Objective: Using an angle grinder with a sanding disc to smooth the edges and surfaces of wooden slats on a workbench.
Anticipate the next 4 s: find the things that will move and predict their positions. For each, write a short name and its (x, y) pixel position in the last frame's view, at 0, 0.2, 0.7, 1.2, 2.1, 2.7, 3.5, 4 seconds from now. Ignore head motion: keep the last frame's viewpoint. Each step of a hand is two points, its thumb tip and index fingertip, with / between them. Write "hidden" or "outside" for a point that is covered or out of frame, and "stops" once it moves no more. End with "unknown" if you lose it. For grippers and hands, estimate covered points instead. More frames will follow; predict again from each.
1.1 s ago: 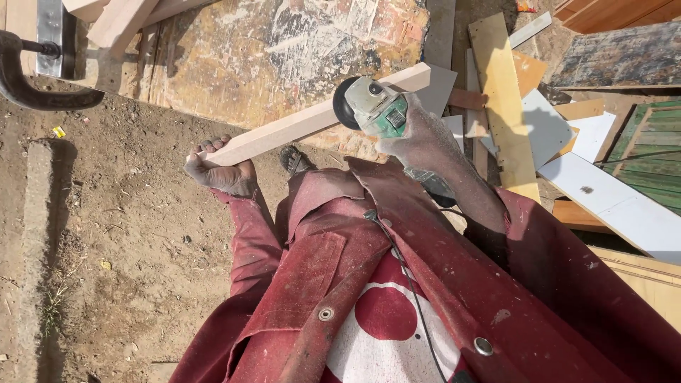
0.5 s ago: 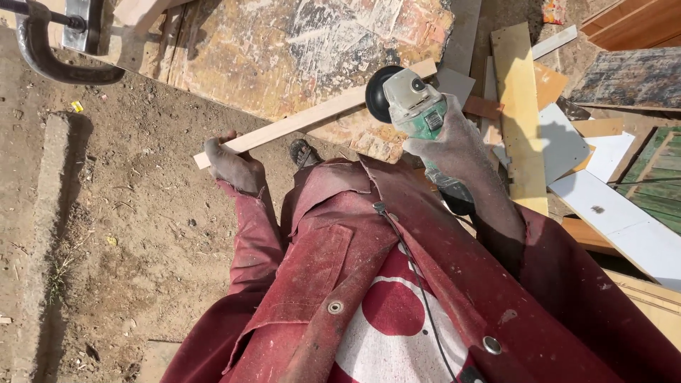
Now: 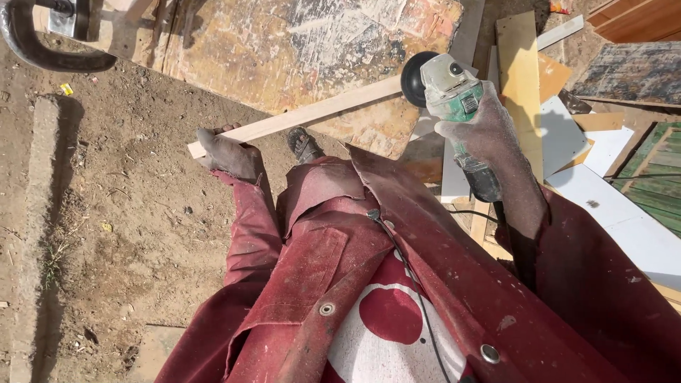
green and grey angle grinder: (460, 110) (400, 116) (428, 122) (484, 117) (523, 126) (363, 136) (380, 123) (517, 102)
pale wooden slat: (312, 112) (316, 110) (315, 109) (323, 110) (319, 109) (305, 116) (322, 107) (331, 99)
left hand: (218, 126)/(210, 138) (216, 128)/(208, 138) (213, 124)/(207, 134) (214, 132)/(212, 136) (191, 153)/(201, 129) (185, 152)/(200, 144) (205, 132)/(220, 133) (217, 128)/(227, 130)
right hand: (439, 127)/(466, 98) (386, 139)/(407, 105) (408, 141)/(434, 115) (456, 130)/(480, 108) (508, 136)/(548, 107) (349, 164)/(365, 121) (373, 147)/(385, 107) (492, 114)/(523, 94)

